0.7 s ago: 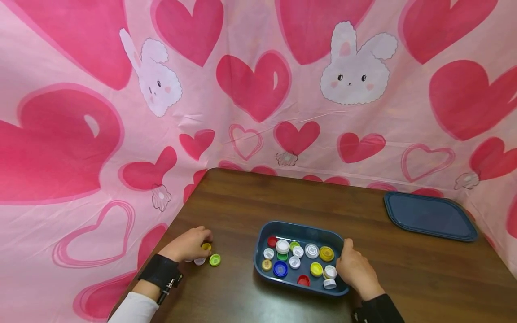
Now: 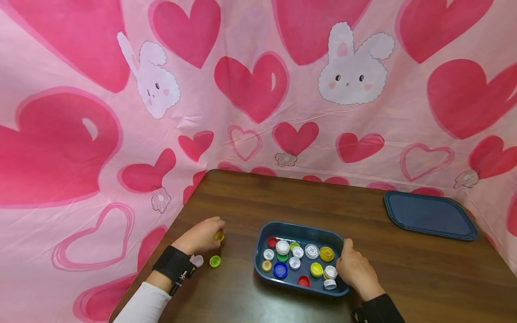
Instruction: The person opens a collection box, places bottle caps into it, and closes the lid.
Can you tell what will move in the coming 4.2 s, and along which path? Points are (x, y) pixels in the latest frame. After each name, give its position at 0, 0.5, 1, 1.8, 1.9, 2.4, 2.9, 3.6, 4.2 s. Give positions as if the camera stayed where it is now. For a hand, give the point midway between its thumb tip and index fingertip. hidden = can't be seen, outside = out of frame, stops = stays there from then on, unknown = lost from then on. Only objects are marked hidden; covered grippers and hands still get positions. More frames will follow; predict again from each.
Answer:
gold bottle cap: (219, 236) (255, 238) (261, 246) (272, 260) stops
white bottle cap: (188, 257) (188, 257) (188, 257) (188, 257) (188, 257) (188, 257) (188, 257) (198, 248) (272, 249)
left hand: (219, 241) (256, 245) (275, 266) (263, 241) (255, 234) (197, 243) (192, 263) (199, 254) (274, 258)

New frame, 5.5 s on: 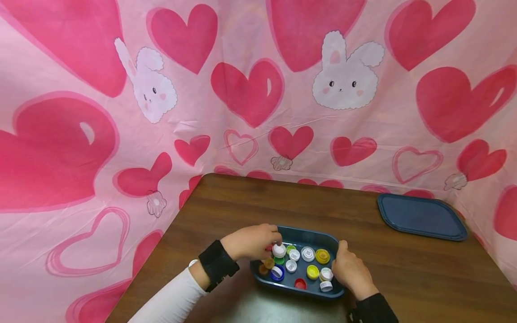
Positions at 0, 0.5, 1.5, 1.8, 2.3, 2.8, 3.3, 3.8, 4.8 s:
white bottle cap: (193, 264) (193, 264) (194, 265) (196, 264) (214, 247) (264, 245) (291, 266) stops
left hand: (271, 255) (206, 242) (197, 269) (196, 271) (214, 253) (264, 254) (291, 270) (284, 266) (209, 270)

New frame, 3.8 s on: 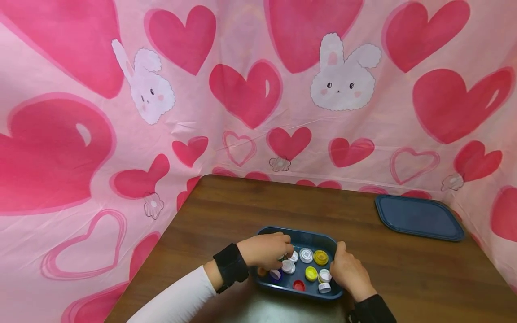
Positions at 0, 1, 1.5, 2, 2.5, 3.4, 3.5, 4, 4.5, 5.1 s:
lime green bottle cap: (210, 267) (210, 267) (209, 267) (228, 248) (269, 244) (289, 280) (288, 282) stops
left hand: (283, 267) (207, 272) (210, 273) (229, 256) (271, 255) (290, 283) (291, 280) (271, 239) (256, 236) (257, 241)

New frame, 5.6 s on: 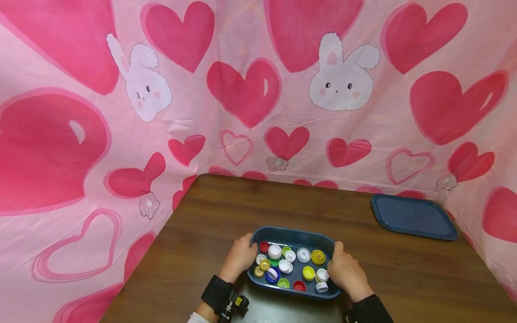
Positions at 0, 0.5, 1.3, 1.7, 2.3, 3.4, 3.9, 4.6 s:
blue box lid: (414, 217) (414, 217) (414, 217) (414, 217) (415, 217) (417, 210) (382, 204) (314, 230)
left hand: (253, 242) (251, 241) (251, 242) (251, 243) (253, 245) (252, 244) (252, 244) (265, 216)
right hand: (332, 260) (327, 254) (390, 231) (394, 230) (392, 232) (423, 193) (424, 207) (357, 241)

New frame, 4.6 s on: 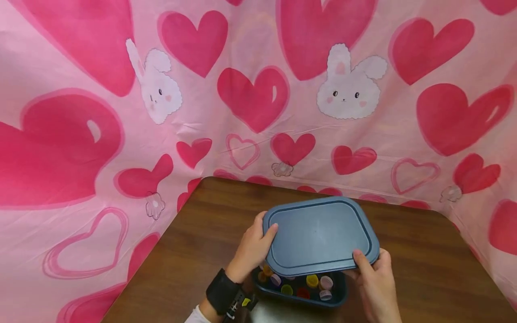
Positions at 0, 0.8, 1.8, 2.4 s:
blue box lid: (320, 236) (301, 262) (297, 267) (298, 267)
left hand: (270, 220) (261, 233) stops
right hand: (361, 248) (343, 261) (338, 267) (339, 267)

